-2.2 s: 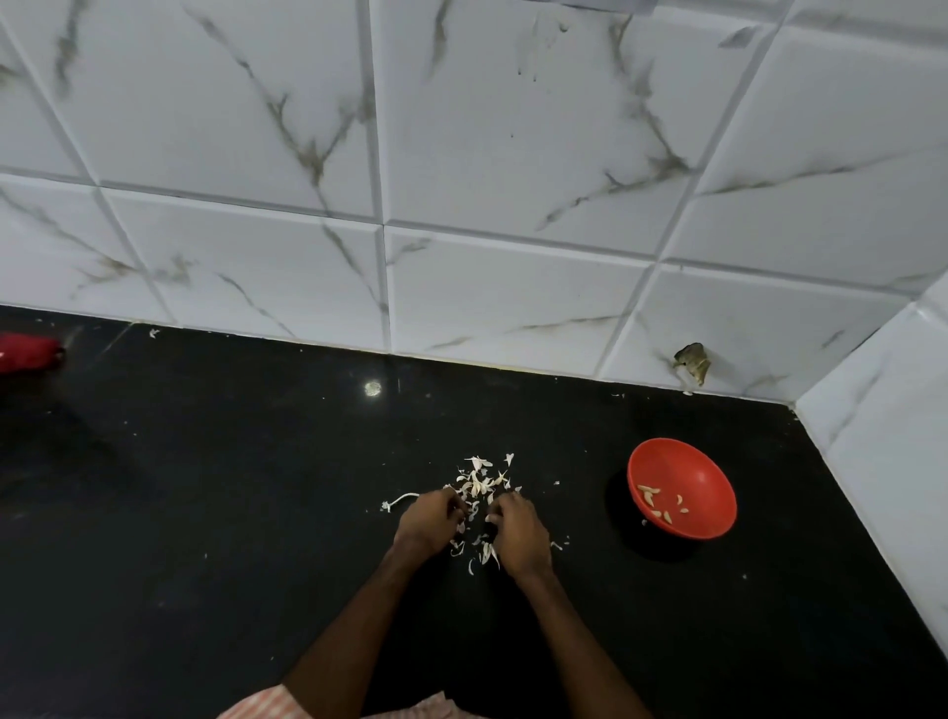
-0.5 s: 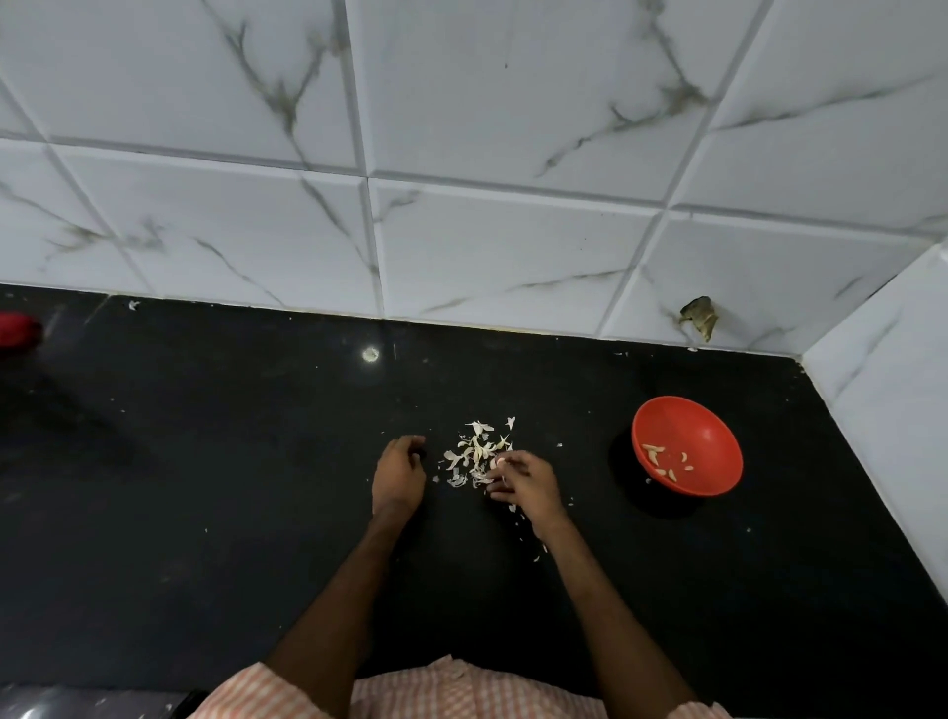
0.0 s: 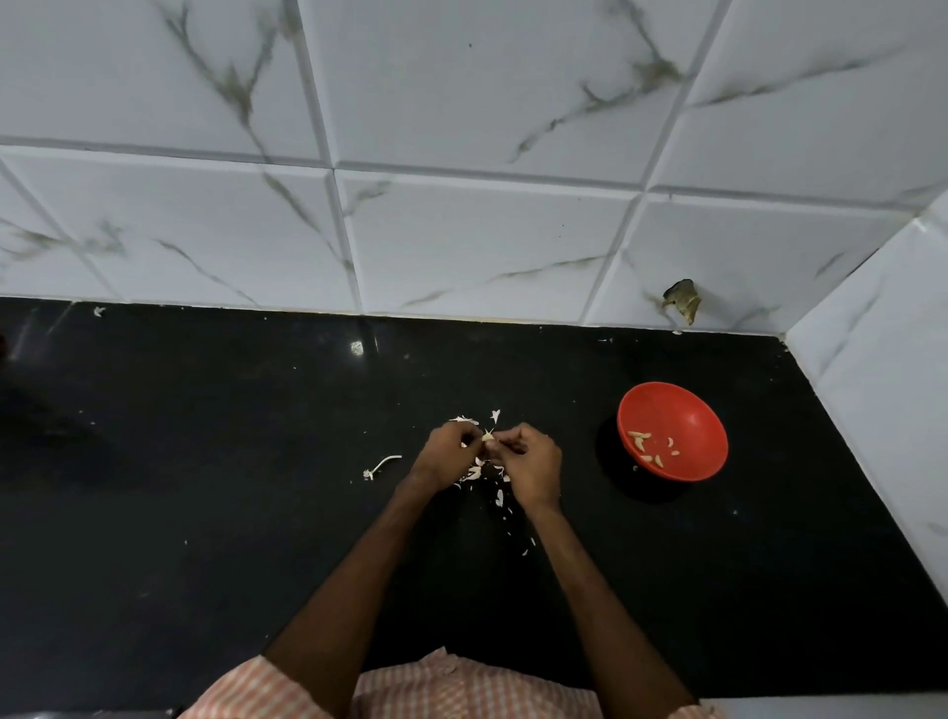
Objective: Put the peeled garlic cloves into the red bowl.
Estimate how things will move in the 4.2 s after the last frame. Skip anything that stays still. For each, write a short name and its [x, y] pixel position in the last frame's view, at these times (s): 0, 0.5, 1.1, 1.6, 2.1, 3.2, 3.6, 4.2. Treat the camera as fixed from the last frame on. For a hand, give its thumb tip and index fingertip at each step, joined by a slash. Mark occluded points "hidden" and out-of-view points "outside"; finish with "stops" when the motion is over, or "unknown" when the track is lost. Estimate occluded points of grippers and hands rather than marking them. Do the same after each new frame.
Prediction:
garlic clove: [487, 437] [493, 433] [497, 421] [498, 414] [497, 406] [502, 400] stops
left hand: [479, 441]/[483, 451] [486, 438]/[489, 451] [493, 429]/[494, 441] [496, 419]/[485, 439] [495, 407]/[490, 424] [492, 406]/[486, 427] [508, 395]/[507, 410] [499, 396]/[496, 405]
right hand: [490, 448]/[494, 443] [495, 442]/[498, 432] [500, 435]/[492, 424] [498, 423]/[495, 414] [494, 412]/[498, 398] [512, 394]/[499, 399] [518, 389]/[513, 397] [514, 399]/[508, 399]

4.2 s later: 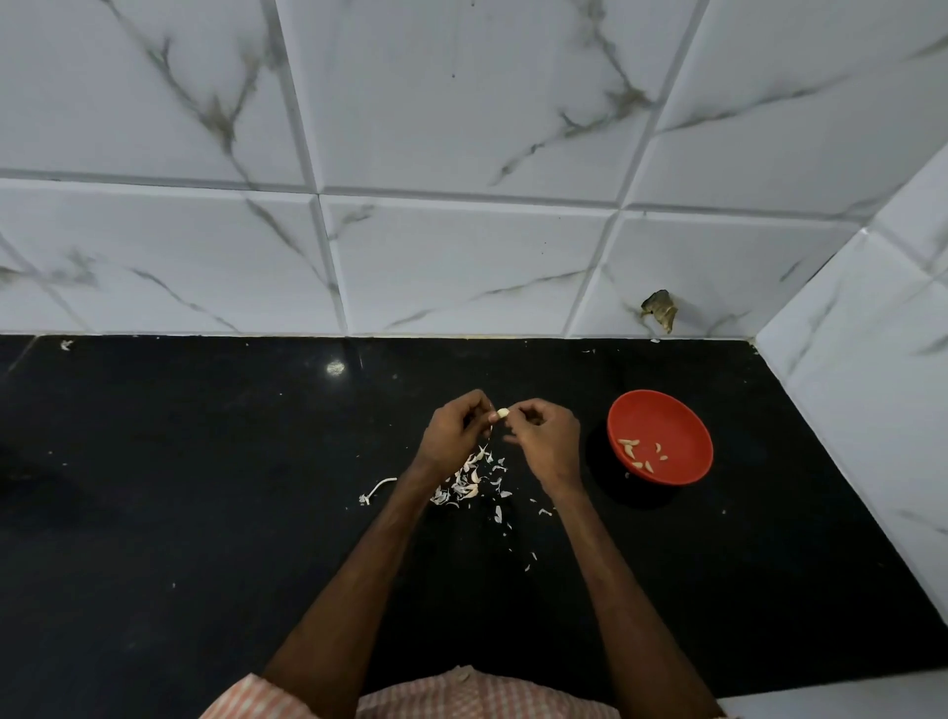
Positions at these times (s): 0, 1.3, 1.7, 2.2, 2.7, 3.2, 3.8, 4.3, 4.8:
garlic clove: [502, 412] [494, 391] [502, 392] [502, 388] [509, 389] [518, 375] [512, 378] [503, 386] [491, 381]
left hand: [495, 412]/[493, 421] [484, 392]/[487, 411] [496, 387]/[497, 403] [494, 381]/[502, 395] [498, 384]/[504, 397] [471, 395]/[460, 417] [480, 394]/[485, 381] [496, 383]/[496, 388] [483, 381]/[485, 383]
right hand: [510, 415]/[504, 414] [500, 407]/[498, 418] [509, 387]/[506, 382] [504, 383]/[498, 379] [512, 383]/[508, 379] [530, 367]/[516, 369] [518, 375]/[514, 381] [508, 380]/[505, 387] [505, 385]/[501, 376]

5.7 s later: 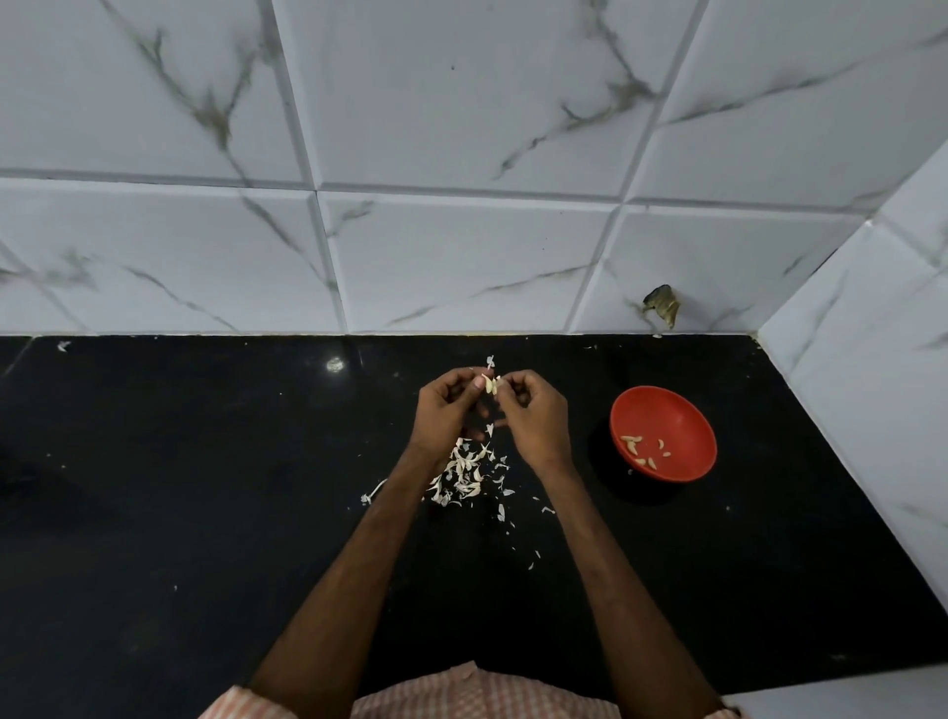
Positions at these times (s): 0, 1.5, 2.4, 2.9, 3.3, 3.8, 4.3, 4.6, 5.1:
garlic clove: [490, 385] [500, 397] [651, 445] [636, 440] stops
left hand: [481, 384]/[490, 376] [492, 403]/[492, 396] [555, 444]/[558, 465] [499, 478]/[500, 469] [438, 471]/[439, 447] [443, 475]/[447, 474] [437, 463]/[445, 452] [451, 479]/[446, 473] [464, 480]/[462, 476]
right hand: [501, 384]/[498, 387] [518, 411]/[519, 415] [666, 454]/[657, 440] [559, 464]/[548, 447] [502, 484]/[488, 467] [490, 487]/[479, 486] [482, 487]/[475, 478] [485, 480]/[481, 470] [492, 478]/[487, 472]

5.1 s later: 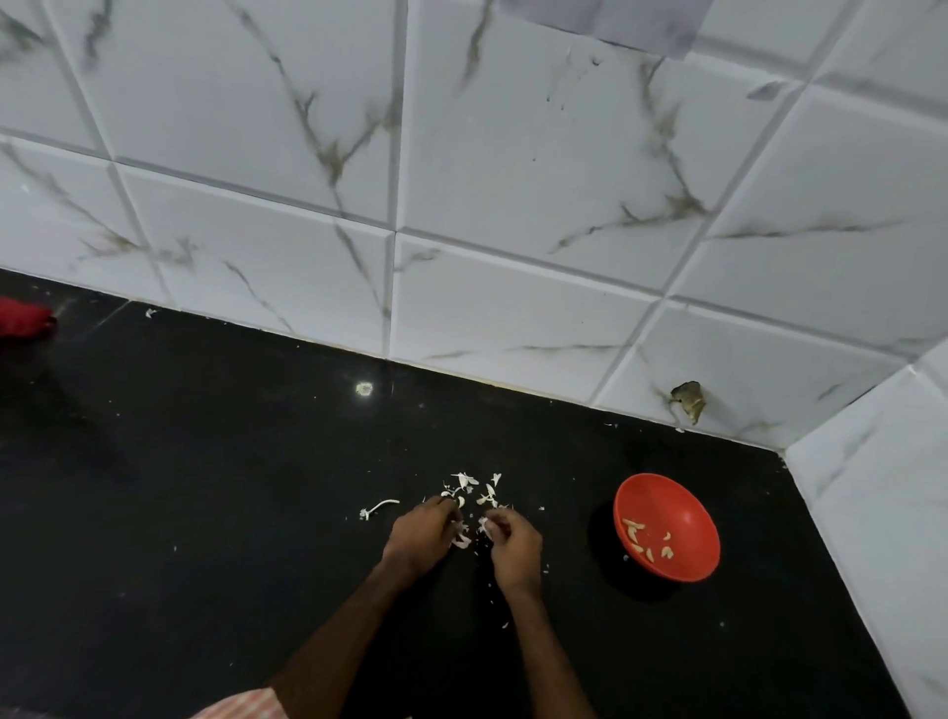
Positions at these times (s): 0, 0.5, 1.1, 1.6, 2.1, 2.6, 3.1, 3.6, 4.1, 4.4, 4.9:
garlic clove: [483, 522] [479, 495] [474, 495] [478, 491] [472, 467] [477, 465] [480, 466] [468, 445] [471, 449] [476, 448] [479, 463]
left hand: [460, 519]/[459, 516] [471, 500]/[470, 504] [465, 496]/[463, 499] [474, 497]/[470, 500] [466, 471]/[467, 476] [469, 469]/[469, 475] [476, 472]/[482, 462] [466, 454]/[476, 450] [469, 455]/[473, 454] [473, 458]/[473, 451] [475, 466]/[475, 462]
right hand: [487, 525]/[484, 518] [484, 500]/[477, 493] [475, 500]/[470, 513] [475, 495]/[479, 514] [486, 470]/[476, 476] [486, 472]/[479, 472] [485, 468]/[479, 473] [472, 477]/[467, 486] [494, 464]/[484, 460] [488, 451]/[482, 453] [484, 468]/[477, 469]

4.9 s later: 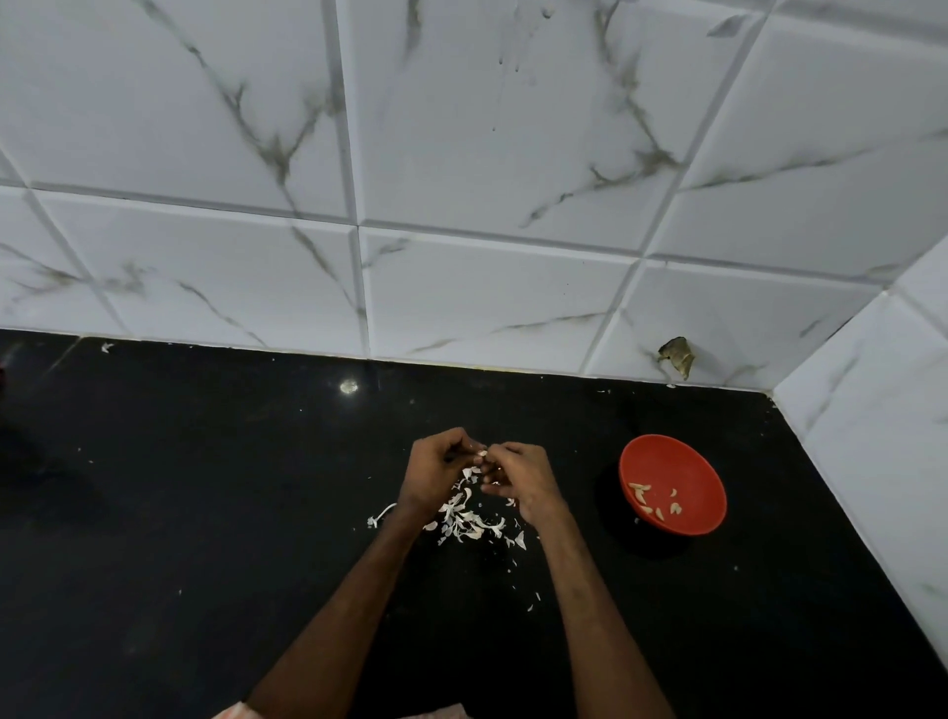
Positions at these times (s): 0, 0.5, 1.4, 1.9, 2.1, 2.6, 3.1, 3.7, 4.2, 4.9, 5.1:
garlic clove: [481, 454] [486, 452] [479, 432] [479, 427] [468, 428] [471, 426] [489, 437] [487, 435] [455, 450] [460, 434] [461, 425]
left hand: [478, 458]/[477, 453] [476, 458]/[478, 460] [477, 440]/[483, 427] [476, 430]/[484, 422] [465, 432]/[473, 422] [468, 431]/[474, 424] [482, 442]/[489, 437] [478, 442]/[488, 435] [466, 442]/[478, 430] [458, 442]/[469, 419] [457, 435]/[465, 409]
right hand: [487, 458]/[480, 461] [490, 456]/[484, 463] [489, 443]/[485, 450] [493, 429]/[492, 438] [523, 421]/[514, 434] [470, 427]/[473, 432] [497, 428]/[493, 452] [496, 430]/[485, 447] [507, 432]/[496, 442] [498, 479]/[493, 465] [497, 453]/[496, 448]

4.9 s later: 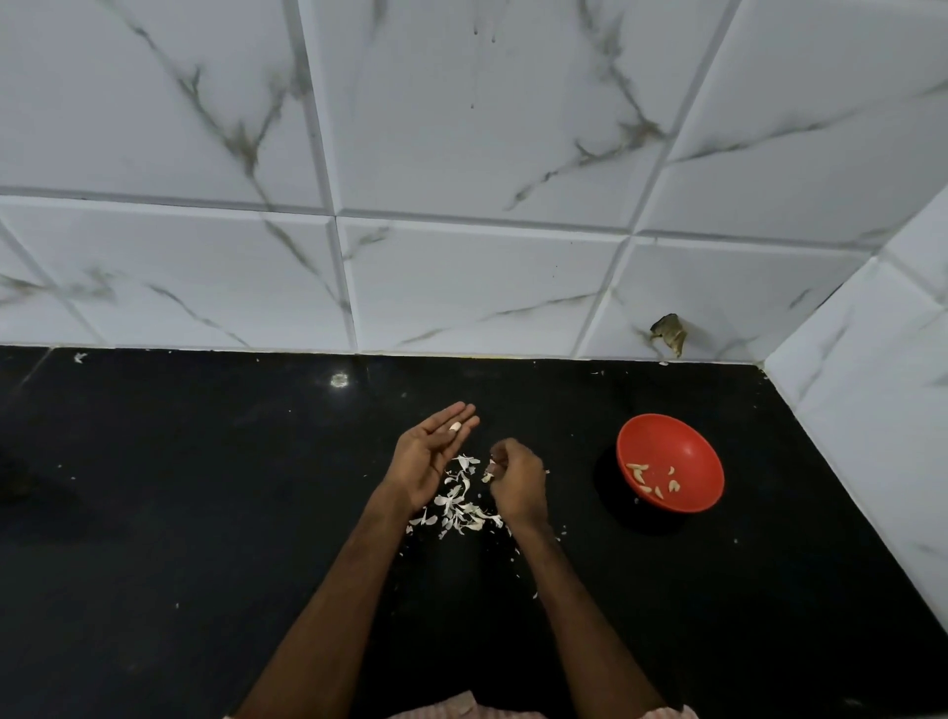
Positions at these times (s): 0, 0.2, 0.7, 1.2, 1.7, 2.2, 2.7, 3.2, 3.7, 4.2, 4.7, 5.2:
garlic clove: [455, 427] [455, 417] [459, 403] [469, 406] [471, 399] [476, 391] [482, 392] [483, 401] [484, 397] [482, 391] [470, 391] [447, 380]
left hand: [453, 435]/[463, 411] [452, 428]/[459, 401] [456, 410]/[454, 381] [468, 412]/[463, 386] [472, 409]/[457, 380] [471, 394]/[470, 389] [474, 399]/[472, 392] [477, 404]/[476, 398] [475, 400]/[480, 390] [476, 395]/[480, 386] [464, 388]/[475, 390] [444, 368]/[455, 374]
right hand: [496, 469]/[490, 456] [494, 443]/[492, 438] [477, 399]/[475, 399] [476, 404]/[478, 406] [480, 404]/[490, 389] [482, 393]/[494, 382] [493, 391]/[497, 381] [485, 402]/[484, 405] [487, 398]/[488, 404] [481, 392]/[481, 397] [476, 392]/[473, 398] [478, 396]/[472, 402]

